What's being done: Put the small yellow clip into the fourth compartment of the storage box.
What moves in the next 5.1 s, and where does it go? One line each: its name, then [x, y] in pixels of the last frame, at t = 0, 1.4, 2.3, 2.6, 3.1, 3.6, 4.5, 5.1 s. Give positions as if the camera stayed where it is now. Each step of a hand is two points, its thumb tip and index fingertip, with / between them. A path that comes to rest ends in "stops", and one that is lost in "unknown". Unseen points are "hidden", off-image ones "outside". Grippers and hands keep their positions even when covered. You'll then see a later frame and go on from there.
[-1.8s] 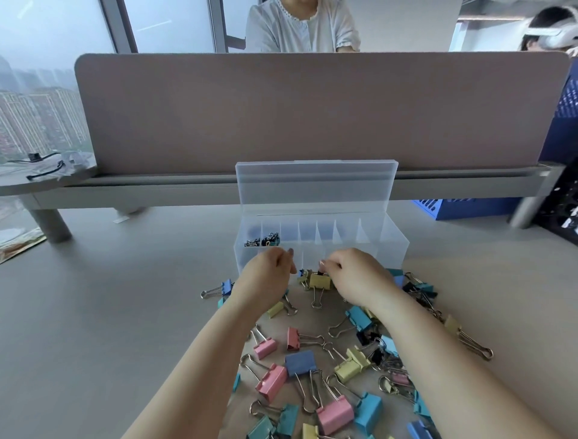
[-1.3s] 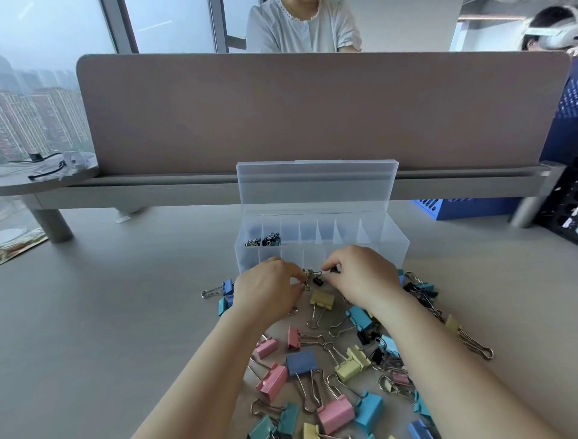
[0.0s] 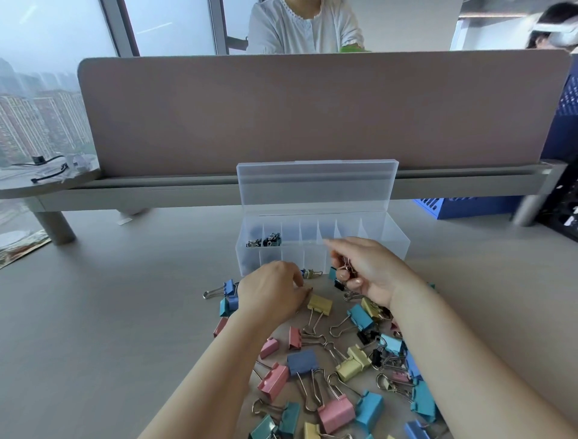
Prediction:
bunch of small black binder clips: [348, 270] [327, 281] [329, 286] [325, 289] [354, 294] [391, 299] hidden hidden
bunch of small colored binder clips: hidden hidden [273, 255] [248, 254] [271, 267] [271, 267] hidden hidden
left hand: [310, 276]/[303, 273] [305, 260]/[301, 269] [277, 249]/[278, 255] [256, 240]/[254, 245] [270, 241]/[276, 251] [334, 307]/[336, 320] [404, 368]/[404, 366] [370, 307]/[378, 325]
right hand: [323, 241]/[331, 255] [312, 276]/[310, 273] [312, 286]/[313, 283] [309, 283]/[314, 283] [317, 289]/[325, 298] [362, 284]/[361, 289] [426, 323]/[427, 328] [399, 381]/[404, 340]

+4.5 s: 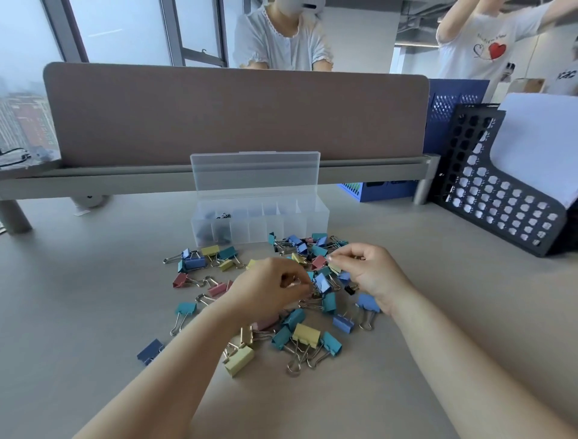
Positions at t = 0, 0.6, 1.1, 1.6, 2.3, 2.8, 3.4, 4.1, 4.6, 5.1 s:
bunch of small black binder clips: hidden hidden hidden hidden hidden hidden [323, 277] [356, 255] hidden hidden
bunch of small black binder clips: hidden [272, 269] [274, 269] [275, 269] hidden hidden hidden hidden [289, 284] [274, 272]
left hand: [311, 282]/[313, 283] [288, 244]/[294, 256] [309, 281]/[303, 281] [286, 259]/[289, 264] [313, 290]/[318, 280] [299, 285]/[308, 275] [297, 284]/[304, 282] [294, 290]/[302, 290] [305, 293]/[301, 292] [293, 249]/[293, 255]
right hand: [328, 255]/[328, 258] [310, 296]/[317, 273] [312, 297]/[317, 276] [316, 286]/[317, 281] [318, 272]/[328, 279] [311, 263]/[315, 272] [306, 281]/[309, 275] [351, 243]/[346, 242] [340, 282]/[347, 280] [342, 291]/[351, 295]

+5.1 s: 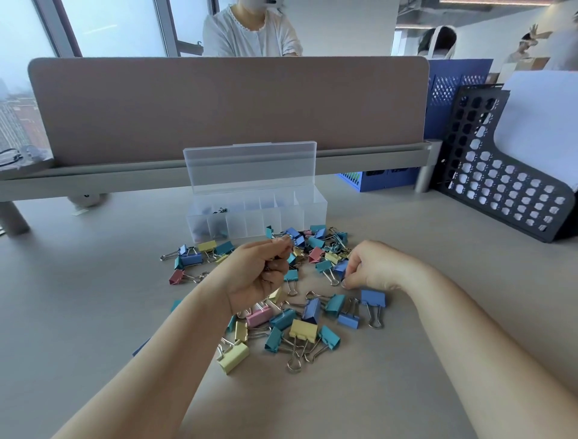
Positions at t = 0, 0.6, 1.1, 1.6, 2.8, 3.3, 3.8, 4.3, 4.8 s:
bunch of small black binder clips: hidden [380, 242] [349, 243] hidden [308, 264] [311, 255] [354, 235] [330, 235] [317, 243]
bunch of small black binder clips: [270, 266] [259, 256] hidden hidden hidden [261, 255] [253, 251] [258, 245] [263, 238]
left hand: [289, 242]/[289, 249] [273, 241]/[285, 236] [266, 228]/[272, 246] [284, 270]/[269, 268] [280, 262]/[281, 253] [284, 251]/[277, 256] [264, 239]/[263, 241] [302, 260]/[292, 257] [302, 267]/[296, 264]
right hand: [340, 283]/[351, 287] [367, 238]/[373, 236] [336, 222]/[332, 230] [290, 248]/[297, 261] [295, 263]/[286, 260] [299, 255]/[303, 260] [343, 208]/[344, 221] [307, 235]/[309, 238] [302, 249]/[303, 248]

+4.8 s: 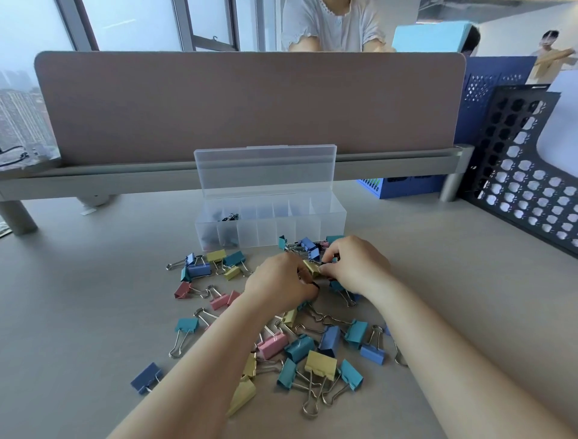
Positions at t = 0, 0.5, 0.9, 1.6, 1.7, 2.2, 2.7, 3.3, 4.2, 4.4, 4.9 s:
bunch of small black binder clips: [335, 258] [374, 238] hidden hidden hidden [364, 263] [353, 272] [335, 285] [339, 284] [351, 271] [400, 252]
bunch of small black binder clips: [277, 254] [284, 247] [299, 267] hidden hidden hidden hidden [296, 270] [298, 267] [301, 271] [326, 275]
left hand: [318, 285]/[312, 281] [290, 237]/[292, 242] [315, 250]/[317, 256] [319, 278]/[323, 280] [314, 281]/[324, 285] [346, 291]/[316, 291] [319, 283]/[308, 283] [306, 273]/[309, 276] [319, 269]/[321, 272] [319, 270]/[327, 269] [336, 264]/[346, 255]
right hand: [318, 264]/[320, 263] [363, 215]/[365, 230] [370, 257]/[361, 268] [359, 262]/[346, 269] [358, 260]/[343, 266] [342, 269]/[341, 273] [339, 278]/[329, 283] [316, 294]/[322, 286] [320, 292]/[328, 298] [332, 274]/[345, 282] [387, 233]/[377, 239]

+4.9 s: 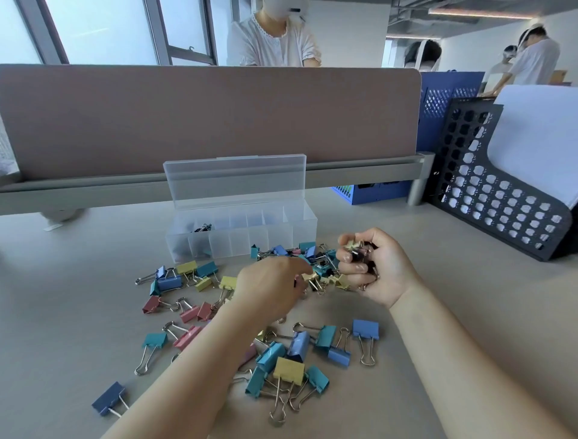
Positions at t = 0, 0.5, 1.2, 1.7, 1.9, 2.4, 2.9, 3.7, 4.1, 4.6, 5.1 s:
bunch of small black binder clips: [364, 256] [355, 267] [330, 275] [328, 277] [334, 279] [376, 257] [355, 258] [349, 265] [352, 274] [356, 256] [364, 262]
bunch of small black binder clips: [296, 281] [299, 285] [301, 286] [302, 287] [302, 287] [290, 260] [286, 263] hidden hidden hidden hidden
left hand: [306, 270]/[315, 261] [307, 277]/[311, 278] [304, 279]/[313, 278] [301, 280]/[312, 275] [308, 280]/[314, 278] [302, 253]/[295, 257] [292, 240]/[296, 256] [306, 266]/[314, 263] [311, 266]/[322, 258] [305, 259]/[304, 260] [326, 277]/[318, 263]
right hand: [352, 239]/[343, 244] [333, 232]/[344, 261] [321, 285]/[309, 278] [326, 284]/[314, 280] [325, 288]/[323, 288] [358, 233]/[359, 243] [334, 257]/[337, 275] [338, 275]/[339, 283] [338, 284]/[326, 274] [331, 260]/[329, 259] [344, 232]/[351, 248]

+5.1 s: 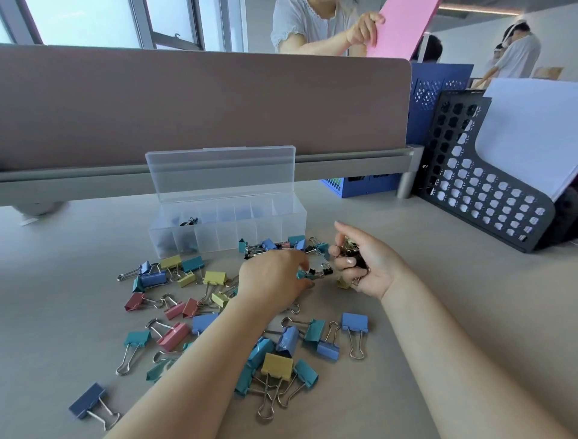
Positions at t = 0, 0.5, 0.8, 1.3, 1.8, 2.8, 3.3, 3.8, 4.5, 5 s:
bunch of small black binder clips: [353, 255] [337, 257] [327, 262] [346, 255] [361, 250] [340, 257] [337, 259] [343, 253] [339, 255] [297, 237]
left hand: [315, 271]/[308, 257] [305, 265]/[304, 254] [306, 268]/[307, 254] [306, 269]/[305, 257] [308, 264]/[307, 259] [312, 266]/[312, 252] [314, 263]/[316, 250] [317, 258]/[317, 251] [301, 257]/[307, 254] [253, 216]/[248, 220]
right hand: [334, 225]/[340, 241] [316, 260]/[312, 263] [314, 268]/[307, 266] [325, 241]/[325, 246] [348, 232]/[349, 239] [321, 255]/[329, 266] [329, 265]/[336, 263] [330, 260]/[335, 262] [327, 264]/[326, 265] [285, 221]/[280, 227]

